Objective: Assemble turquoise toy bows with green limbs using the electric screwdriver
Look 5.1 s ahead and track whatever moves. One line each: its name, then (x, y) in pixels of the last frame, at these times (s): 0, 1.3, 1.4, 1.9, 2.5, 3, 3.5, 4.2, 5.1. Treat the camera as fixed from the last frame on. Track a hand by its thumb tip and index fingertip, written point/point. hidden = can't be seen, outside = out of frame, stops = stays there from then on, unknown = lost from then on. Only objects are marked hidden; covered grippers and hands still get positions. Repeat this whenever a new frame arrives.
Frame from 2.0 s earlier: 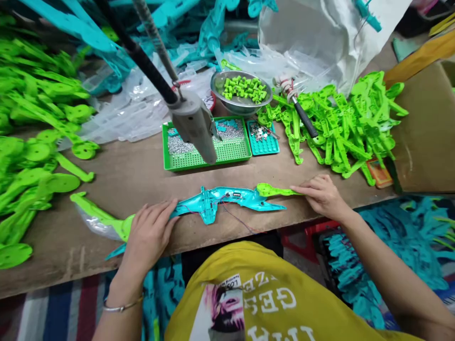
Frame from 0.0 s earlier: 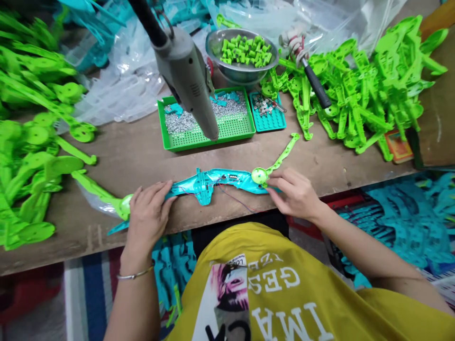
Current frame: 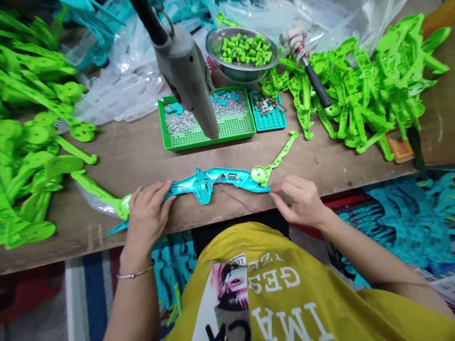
green bow limb half with ribbed inside: (276, 163) (276, 163) (276, 163) (277, 160) (274, 172) (274, 173) (271, 174) (273, 171) (282, 159)
thin red and blue wire: (240, 201) (250, 142) (251, 141) (254, 137) (246, 143) (239, 150) (238, 154) (240, 146) (242, 151)
left hand: (173, 197)/(173, 182) (260, 194)/(265, 196) (261, 191)/(267, 194) (283, 185)/(275, 168) (279, 195)/(278, 177) (278, 197)/(282, 172) (278, 198)/(279, 169) stops
right hand: (271, 199)/(269, 199) (269, 191)/(272, 188) (271, 192)/(270, 193) (280, 156)/(279, 155) (274, 166)/(275, 167) (273, 164)/(271, 167) (272, 163)/(269, 166) (281, 163)/(281, 164) (286, 157)/(286, 159)

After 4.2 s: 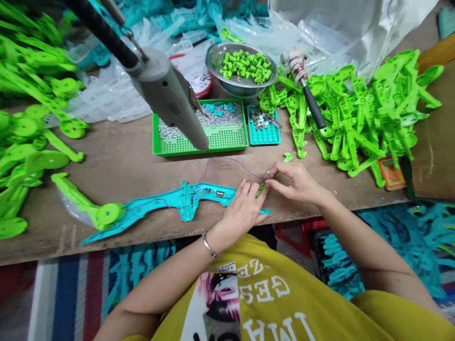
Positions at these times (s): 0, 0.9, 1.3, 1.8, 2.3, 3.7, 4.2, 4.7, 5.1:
green bow limb half with ribbed inside: (262, 187) (273, 176) (276, 172) (276, 171) (276, 172) (276, 171) (276, 171) (276, 171) (274, 175)
left hand: (268, 215)/(267, 185) (267, 215)/(268, 182) (267, 222)/(271, 190) (269, 224)/(270, 191) (269, 224)/(271, 190) (269, 223)/(271, 191) (269, 223)/(271, 190) (269, 224)/(271, 191) (270, 200)/(270, 178)
right hand: (269, 181)/(270, 182) (277, 174)/(277, 176) (283, 171)/(282, 171) (283, 166)/(280, 166) (286, 166)/(280, 166) (285, 168)/(284, 169) (285, 168)/(284, 167) (285, 178)/(277, 172) (288, 175)/(283, 166)

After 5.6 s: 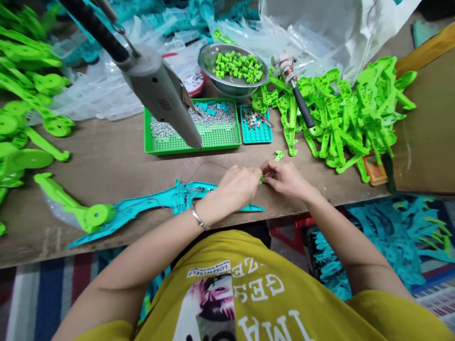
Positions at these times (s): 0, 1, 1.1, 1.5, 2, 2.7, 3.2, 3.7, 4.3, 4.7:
green bow limb half with ribbed inside: (262, 178) (254, 187) stops
thin red and blue wire: (212, 163) (203, 199) (202, 200) (202, 205) (198, 213) (202, 206) (201, 203) (199, 200) (201, 203) (195, 204)
left hand: (256, 180)/(255, 180) (246, 192)/(243, 195) (248, 192)/(244, 196) (245, 188)/(245, 190) (238, 203)/(245, 199) (236, 205)/(241, 206) (238, 200)/(240, 202) (234, 197)/(235, 201) (239, 205)/(236, 211) (235, 190)/(233, 196)
right hand: (268, 179)/(260, 176) (258, 180)/(256, 180) (258, 180)/(256, 180) (258, 180)/(253, 182) (260, 181)/(248, 187) (264, 181)/(247, 189) (261, 187)/(248, 187) (254, 186)/(250, 189) stops

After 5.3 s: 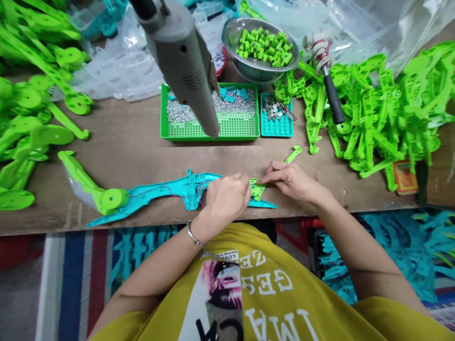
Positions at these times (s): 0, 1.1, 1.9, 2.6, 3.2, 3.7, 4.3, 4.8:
green bow limb half with ribbed inside: (264, 185) (262, 186) (274, 173) (274, 173) (280, 167) (274, 174) stops
translucent plastic limb insert: hidden hidden hidden hidden hidden (343, 51) (402, 76) (308, 182)
thin red and blue wire: (205, 194) (202, 195) hidden hidden hidden hidden (210, 177) (210, 177)
left hand: (246, 184)/(243, 190) (241, 184)/(238, 190) (238, 188)/(238, 193) (228, 181)/(230, 181) (235, 171)/(236, 176) (230, 173)/(234, 172) (236, 195)/(244, 189) (249, 204)/(256, 197)
right hand: (275, 179)/(258, 185) (273, 179)/(256, 186) (257, 196)/(250, 189) (250, 196)/(239, 190) (252, 195)/(243, 194) (342, 48)/(345, 52) (309, 165)/(307, 167) (312, 186)/(315, 174)

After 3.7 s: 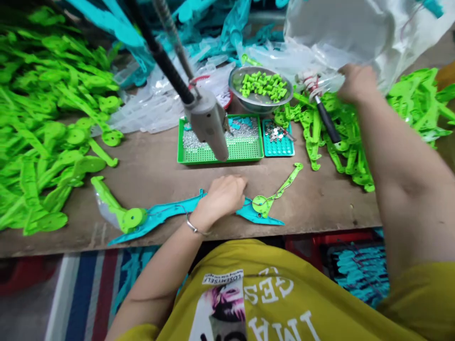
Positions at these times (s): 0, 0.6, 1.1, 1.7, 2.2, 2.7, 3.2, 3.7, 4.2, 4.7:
green bow limb half with ribbed inside: (280, 191) (280, 191) (280, 192) (279, 192) (274, 198) (271, 201) stops
translucent plastic limb insert: (331, 83) (381, 108) (313, 199) (304, 198) (283, 204) (281, 205) (278, 206) (276, 205) stops
left hand: (239, 192)/(242, 190) (246, 214)/(253, 208) (258, 222)/(264, 215) (271, 234)/(268, 201) (265, 236)/(260, 200) (265, 243)/(258, 202) (265, 243)/(258, 203) (265, 244)/(258, 204) (264, 241)/(253, 224) (257, 229)/(261, 216)
right hand: (330, 81)/(333, 84) (313, 182)/(311, 184) (317, 202)/(319, 190) (301, 195)/(308, 191) (282, 202)/(285, 194) (278, 204)/(284, 198) (274, 205)/(281, 198) (273, 204)/(283, 198) (271, 202)/(284, 194) (271, 203)/(287, 193)

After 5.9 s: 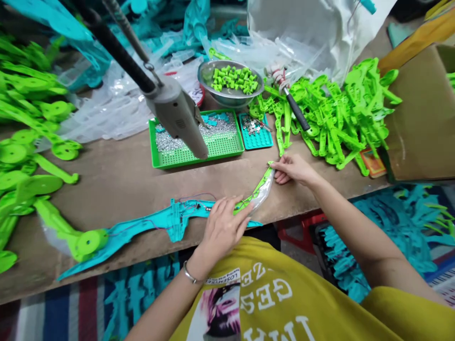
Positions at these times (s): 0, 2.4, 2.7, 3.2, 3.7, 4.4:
green bow limb half with ribbed inside: (255, 192) (256, 192) (259, 185) (258, 185) (258, 187) (262, 182)
smooth green limb cover with round end: hidden hidden (317, 195) (310, 193) (309, 193) (287, 190)
left hand: (247, 218)/(254, 205) (252, 215)/(259, 203) (254, 216)/(257, 202) (253, 214)/(257, 200) (254, 215)/(257, 201) (271, 224)/(263, 190)

